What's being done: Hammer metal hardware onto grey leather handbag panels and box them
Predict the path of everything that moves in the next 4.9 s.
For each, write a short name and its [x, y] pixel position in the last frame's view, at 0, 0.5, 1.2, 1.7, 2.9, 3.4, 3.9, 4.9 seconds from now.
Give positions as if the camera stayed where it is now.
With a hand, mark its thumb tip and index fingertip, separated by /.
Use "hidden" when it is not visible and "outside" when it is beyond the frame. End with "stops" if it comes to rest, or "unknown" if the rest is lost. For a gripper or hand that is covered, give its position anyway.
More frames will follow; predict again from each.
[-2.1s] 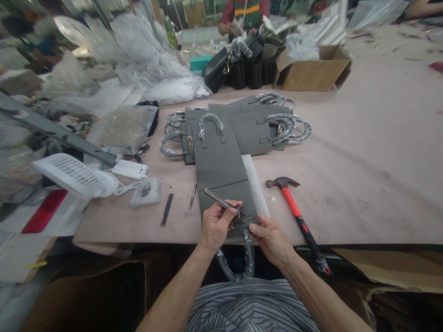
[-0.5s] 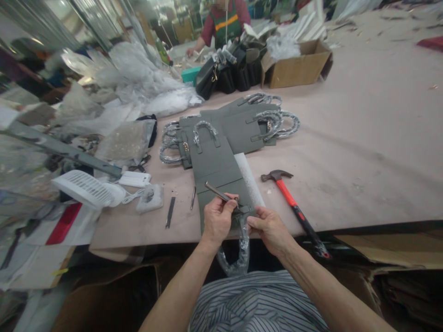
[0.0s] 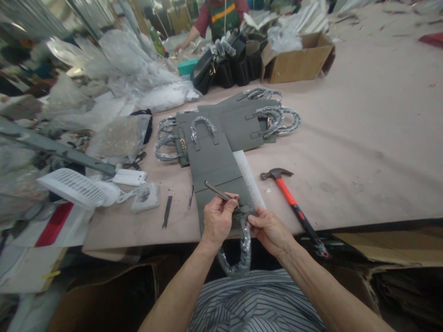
red and black claw hammer: [292, 202] [292, 202] [292, 202] [292, 203] [332, 218] [309, 207] [292, 199] [292, 199]
two-pronged silver punch: [221, 194] [224, 195] [240, 208] [245, 212] [251, 214] [242, 207] [233, 200] [175, 206]
left hand: [234, 200]/[236, 197] [237, 201]/[239, 198] [247, 213]/[249, 208] [250, 215]/[253, 210] [251, 216]/[254, 214] unknown
right hand: [247, 217]/[249, 216] [247, 217]/[250, 217] [260, 230]/[254, 225] [299, 217]/[297, 211] [335, 236]/[347, 246] unknown

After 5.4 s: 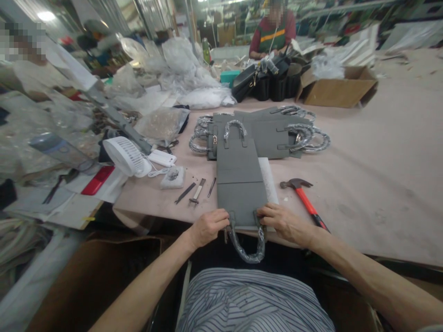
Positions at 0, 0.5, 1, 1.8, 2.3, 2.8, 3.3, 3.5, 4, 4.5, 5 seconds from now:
flat dark steel chisel: [185, 193] [185, 193] [187, 189] [222, 195] [231, 203] [235, 206] [236, 208] [233, 205] [232, 205] [233, 208] [235, 209]
left hand: [220, 221]/[229, 228] [226, 222]/[237, 220] [187, 195]/[185, 194] [228, 200]/[223, 194] [235, 207]/[235, 203] [238, 209]/[239, 206] [241, 210]/[242, 209] [240, 206]/[238, 207] [238, 208]/[234, 202] [238, 210]/[237, 205] [240, 211]/[240, 208]
right hand: [265, 222]/[261, 229] [269, 219]/[259, 214] stops

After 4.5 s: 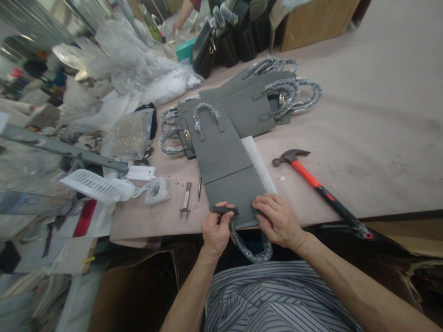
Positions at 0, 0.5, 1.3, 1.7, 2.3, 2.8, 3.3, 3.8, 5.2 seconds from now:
red and black claw hammer: [316, 185] [316, 185] [316, 185] [317, 186] [310, 194] [312, 188] [347, 217] [302, 231] [309, 193]
flat dark steel chisel: [223, 210] [225, 212] [231, 215] [231, 213] [228, 214] [233, 216] [232, 215] [232, 221] [210, 204]
left hand: [230, 211]/[228, 204] [232, 212]/[231, 208] [235, 214]/[238, 210] [236, 212]/[239, 209] [235, 211]/[236, 208] [237, 213]/[239, 209] [237, 213]/[240, 209] [238, 213]/[241, 210] [222, 207]/[224, 204]
right hand: [260, 215]/[252, 208] [259, 215]/[253, 209] [258, 216]/[253, 210] [311, 196]/[312, 184] [301, 197]/[304, 199] [307, 196]/[313, 208] [320, 246]/[323, 249] [312, 253]/[330, 261] [252, 213]/[248, 193]

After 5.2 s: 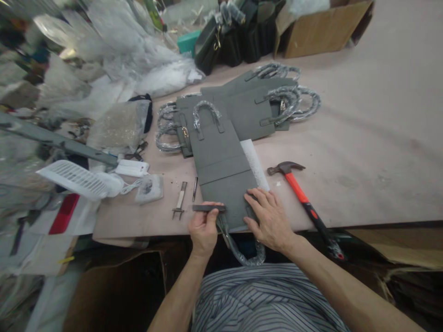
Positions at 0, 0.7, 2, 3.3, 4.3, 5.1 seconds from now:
flat dark steel chisel: [208, 207] [229, 218] [238, 215] [241, 212] [209, 196] [197, 201]
left hand: [219, 210]/[221, 207] [235, 218]/[236, 213] [240, 216]/[243, 214] [240, 216]/[243, 214] [210, 193]/[219, 192] unknown
right hand: [247, 217]/[245, 197] [248, 216]/[245, 197] [266, 213]/[264, 194] unknown

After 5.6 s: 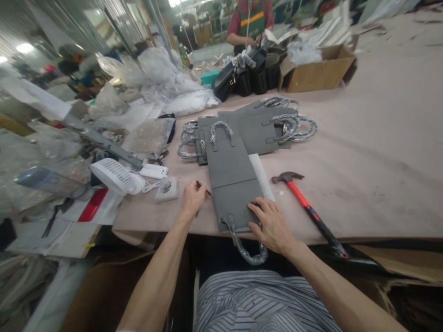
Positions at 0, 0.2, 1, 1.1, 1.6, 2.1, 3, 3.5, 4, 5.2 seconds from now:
red and black claw hammer: [305, 206] [305, 206] [305, 206] [305, 206] [305, 206] [305, 209] [298, 220] [303, 210] stops
grey leather handbag panel with handles: [232, 175] [232, 175] [232, 175] [232, 175] [232, 175] [232, 175] [232, 175] [232, 175] [232, 175] [240, 199]
thin round metal punch: [204, 189] [222, 199] [237, 211] [237, 212] [240, 211] [242, 211] [245, 211] hidden hidden [182, 193]
left hand: [205, 187]/[207, 189] [221, 196]/[222, 196] [236, 209]/[238, 211] [236, 209]/[238, 211] [239, 210]/[243, 212] [242, 213]/[246, 214] [243, 213]/[247, 215] unknown
right hand: [251, 222]/[248, 207] [251, 222]/[248, 207] [251, 222]/[248, 207] [252, 222]/[249, 207] [260, 213]/[259, 202] [296, 210]/[301, 212] [290, 226]/[299, 236] [278, 211]/[283, 205] [244, 231]/[249, 216] [277, 254]/[280, 236]

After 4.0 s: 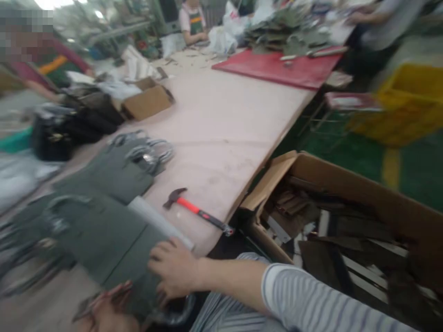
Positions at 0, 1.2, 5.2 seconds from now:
grey leather handbag panel with handles: [111, 247] [138, 258] hidden
left hand: [155, 255]/[156, 253] [139, 318]/[155, 316] [38, 240]/[33, 244]
right hand: [155, 292]/[154, 269] [195, 274]/[193, 252] [173, 233]/[168, 217]

